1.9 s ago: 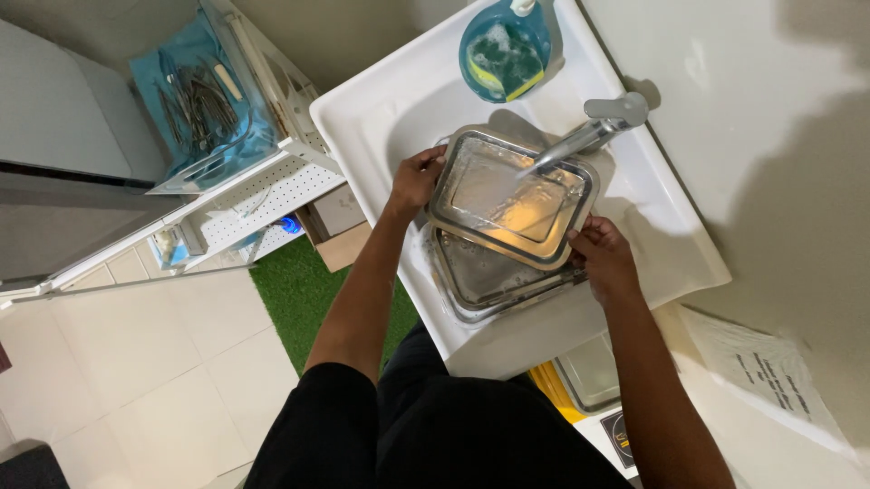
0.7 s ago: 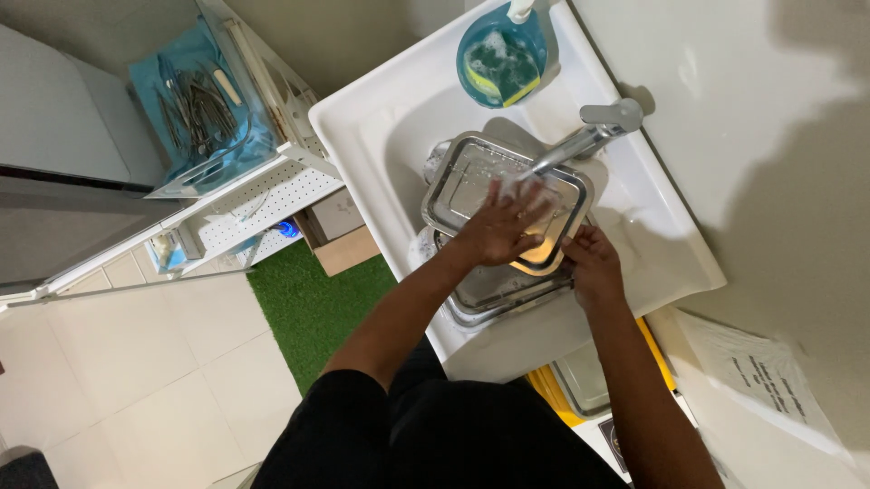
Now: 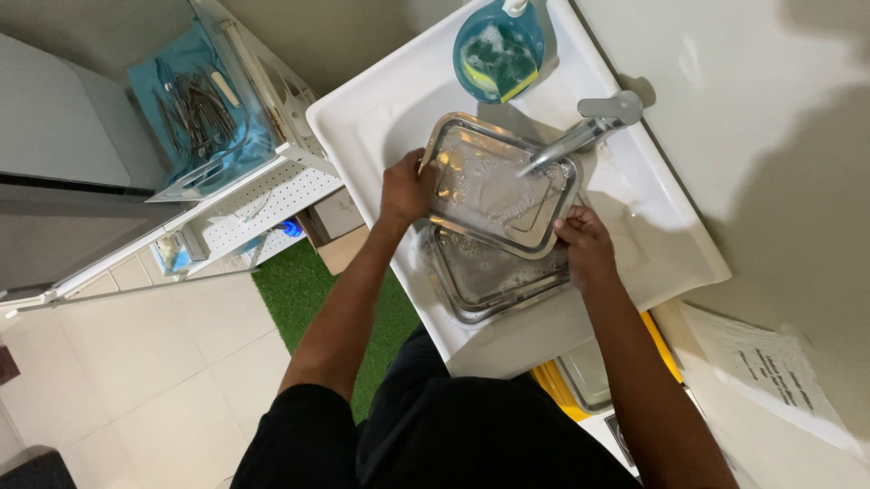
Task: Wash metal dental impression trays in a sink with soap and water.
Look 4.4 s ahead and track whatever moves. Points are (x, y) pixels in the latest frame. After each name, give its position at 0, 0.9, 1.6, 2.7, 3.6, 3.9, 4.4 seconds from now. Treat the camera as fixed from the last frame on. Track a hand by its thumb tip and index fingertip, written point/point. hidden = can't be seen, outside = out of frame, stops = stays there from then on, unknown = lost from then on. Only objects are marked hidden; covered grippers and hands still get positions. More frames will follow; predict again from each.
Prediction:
rectangular steel tray: (500, 185) (448, 186) (446, 191) (488, 190) (494, 194) (500, 190) (492, 179)
left hand: (430, 165)/(417, 145) (388, 183)/(375, 149) (384, 136)/(377, 148) (412, 162)/(415, 154) (422, 172)/(422, 166) (429, 163)/(433, 156) (419, 156)/(427, 146)
right hand: (557, 220)/(561, 215) (518, 212)/(513, 192) (521, 215)/(519, 232) (559, 199)/(552, 211) (567, 200)/(558, 208) (572, 198)/(563, 206) (565, 192)/(556, 203)

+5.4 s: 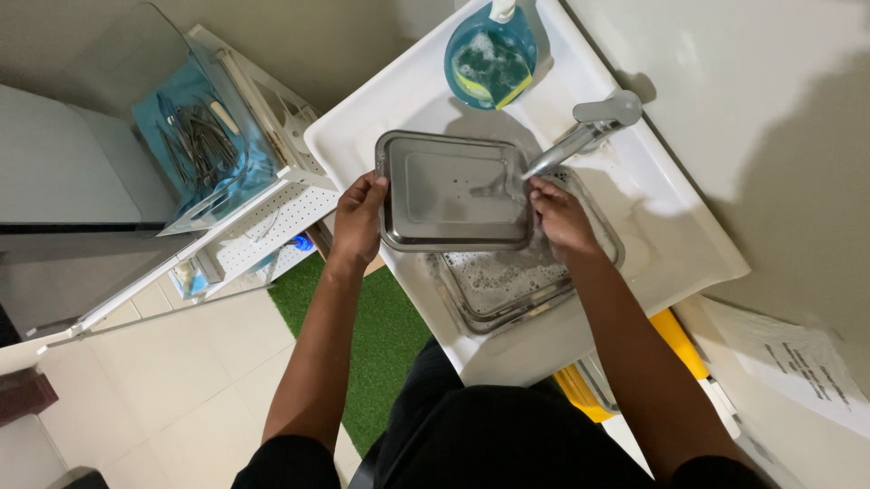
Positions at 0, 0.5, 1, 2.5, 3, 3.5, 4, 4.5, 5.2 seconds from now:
rectangular steel tray: (454, 192) (474, 198) (492, 192) (443, 205) (424, 211) (476, 211) (488, 192) (461, 188) (447, 196)
left hand: (381, 181)/(395, 179) (404, 181)/(408, 174) (426, 166)/(423, 153) (374, 208)/(366, 183) (342, 185)/(354, 172) (403, 187)/(418, 174) (414, 180)/(422, 163) (386, 181)/(393, 162) (371, 183)/(380, 166)
right hand: (535, 197)/(528, 182) (545, 219)/(541, 194) (556, 221)/(561, 199) (519, 201)/(514, 180) (524, 244)/(514, 234) (552, 264)/(533, 253) (554, 224)/(557, 205) (546, 240)/(560, 214) (509, 241)/(521, 209)

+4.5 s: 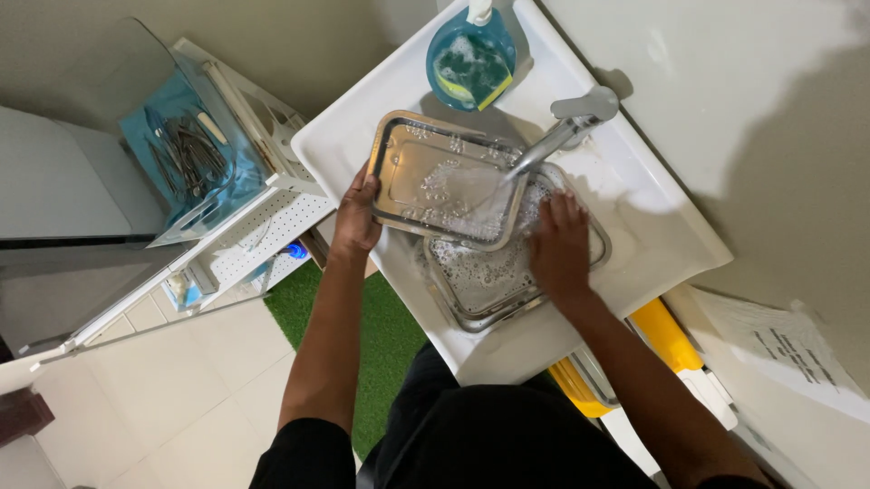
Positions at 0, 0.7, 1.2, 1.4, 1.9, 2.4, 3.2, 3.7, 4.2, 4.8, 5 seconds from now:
rectangular steel tray: (447, 181) (433, 189) (450, 187) (468, 182) (496, 176) (494, 180) (428, 226) (392, 230) (382, 221) (369, 229) (379, 222)
left hand: (371, 177)/(378, 158) (356, 180)/(365, 162) (375, 177)/(383, 161) (391, 174)/(399, 156) (455, 161)/(423, 127) (513, 213)/(524, 174) (374, 213)/(376, 194) (329, 214)/(333, 196) (324, 206)/(325, 191) (310, 217)/(314, 206) (324, 209)/(328, 195)
right hand: (533, 228)/(546, 201) (497, 231)/(508, 199) (541, 197)/(541, 187) (532, 200)/(528, 196) (543, 209)/(540, 200) (554, 207)/(547, 200) (495, 165)/(476, 185) (511, 152)/(500, 167) (528, 138)/(511, 121) (527, 113)/(524, 130) (514, 131)/(513, 143)

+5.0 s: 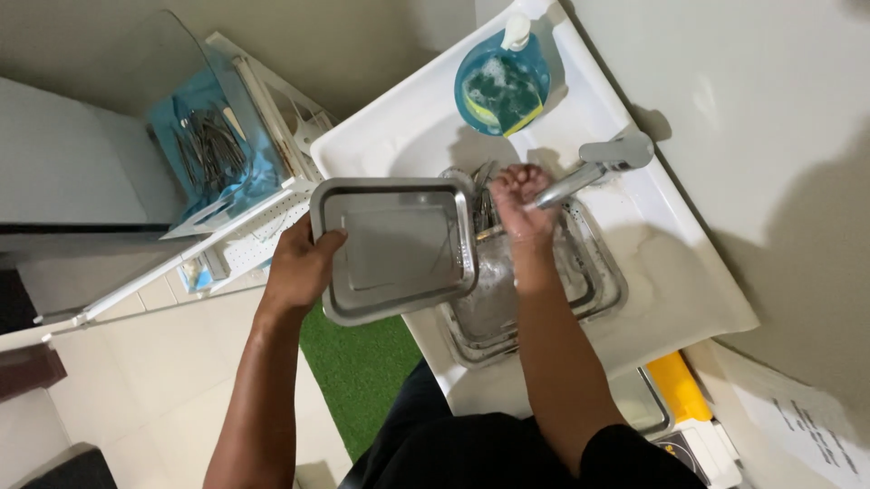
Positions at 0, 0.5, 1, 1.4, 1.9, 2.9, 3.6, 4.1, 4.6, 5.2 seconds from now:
rectangular steel tray: (394, 249) (443, 223) (477, 214) (480, 219) (503, 220) (495, 212) (393, 230) (371, 228) (408, 196) (486, 244)
left hand: (340, 232)/(346, 216) (387, 213)/(394, 204) (422, 194)/(428, 189) (423, 197)/(427, 187) (475, 202)/(447, 163) (439, 200)/(440, 187) (322, 245)/(318, 222) (299, 259)/(295, 236) (324, 232)/(323, 221) (397, 243)/(380, 204)
right hand: (539, 164)/(536, 176) (550, 224)/(539, 217) (556, 232)/(552, 223) (558, 237)/(554, 232) (564, 242)/(560, 237) (564, 235)/(557, 230) (499, 160)/(484, 162) (466, 159)/(444, 164) (511, 185)/(508, 177) (561, 264)/(558, 260)

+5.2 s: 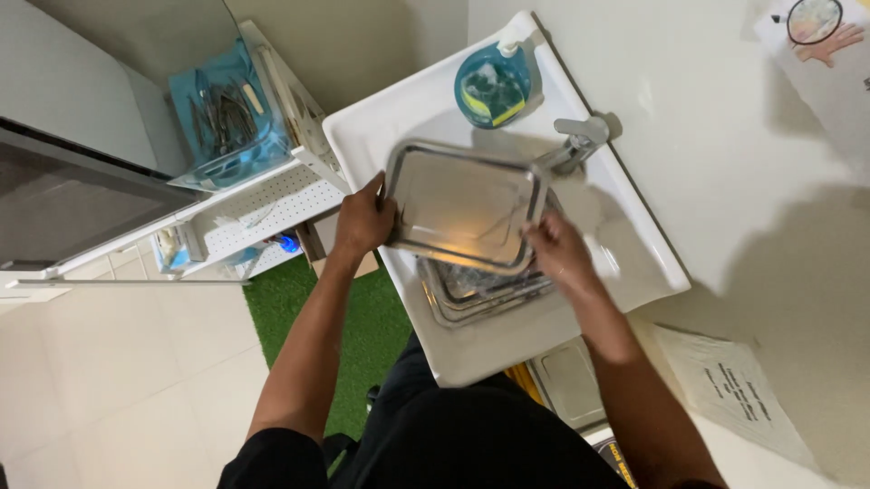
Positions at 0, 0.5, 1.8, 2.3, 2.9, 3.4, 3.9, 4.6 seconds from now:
rectangular steel tray: (465, 205) (475, 225) (504, 231) (461, 213) (483, 197) (489, 213) (476, 216) (512, 238)
left hand: (390, 197)/(378, 165) (410, 213)/(408, 192) (450, 201)/(452, 180) (403, 197)/(400, 177) (420, 191)/(420, 186) (410, 153)/(451, 167) (405, 172)/(432, 172) (456, 188)/(476, 194)
right hand: (526, 225)/(524, 224) (529, 247)/(524, 247) (546, 269)/(541, 270) (509, 248)/(505, 243) (530, 211)/(537, 208) (547, 266)/(524, 254) (551, 266)/(563, 239) (566, 277)/(573, 266)

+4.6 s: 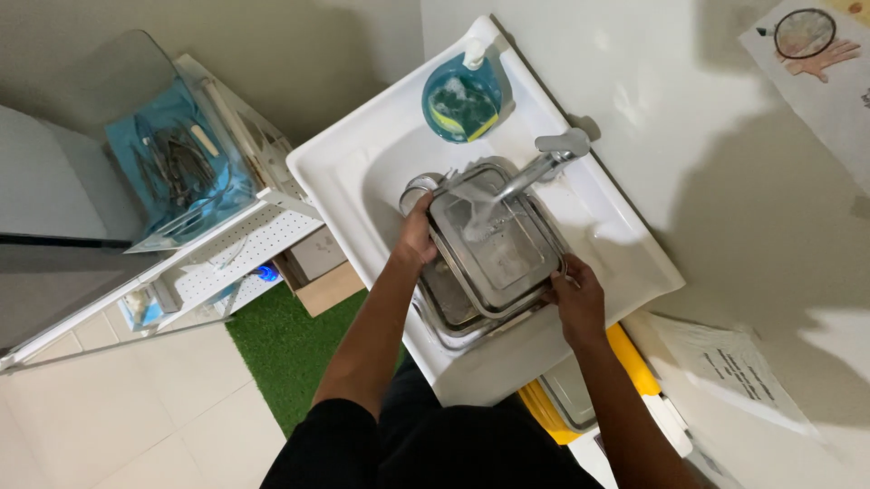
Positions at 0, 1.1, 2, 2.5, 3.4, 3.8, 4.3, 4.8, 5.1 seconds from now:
rectangular steel tray: (496, 238) (481, 223) (401, 184) (397, 170) (462, 260) (609, 387) (570, 383) stops
rectangular steel tray: (455, 299) (455, 299) (455, 299) (455, 299) (455, 299) (455, 299) (462, 248) (459, 256) (467, 262)
left hand: (431, 193)/(452, 195) (408, 182)/(441, 180) (305, 207)/(340, 180) (279, 201)/(303, 165) (418, 224)/(453, 185) (566, 266)/(566, 250) (422, 244)/(409, 221) (391, 243)/(391, 241) (391, 251)/(386, 250)
right hand: (556, 273)/(562, 258) (543, 253)/(553, 236) (481, 211)/(490, 187) (487, 200)/(506, 170) (577, 287)/(577, 266) (667, 427)/(669, 417) (608, 428)/(611, 431) (643, 382)/(655, 385) (539, 272)/(546, 264)

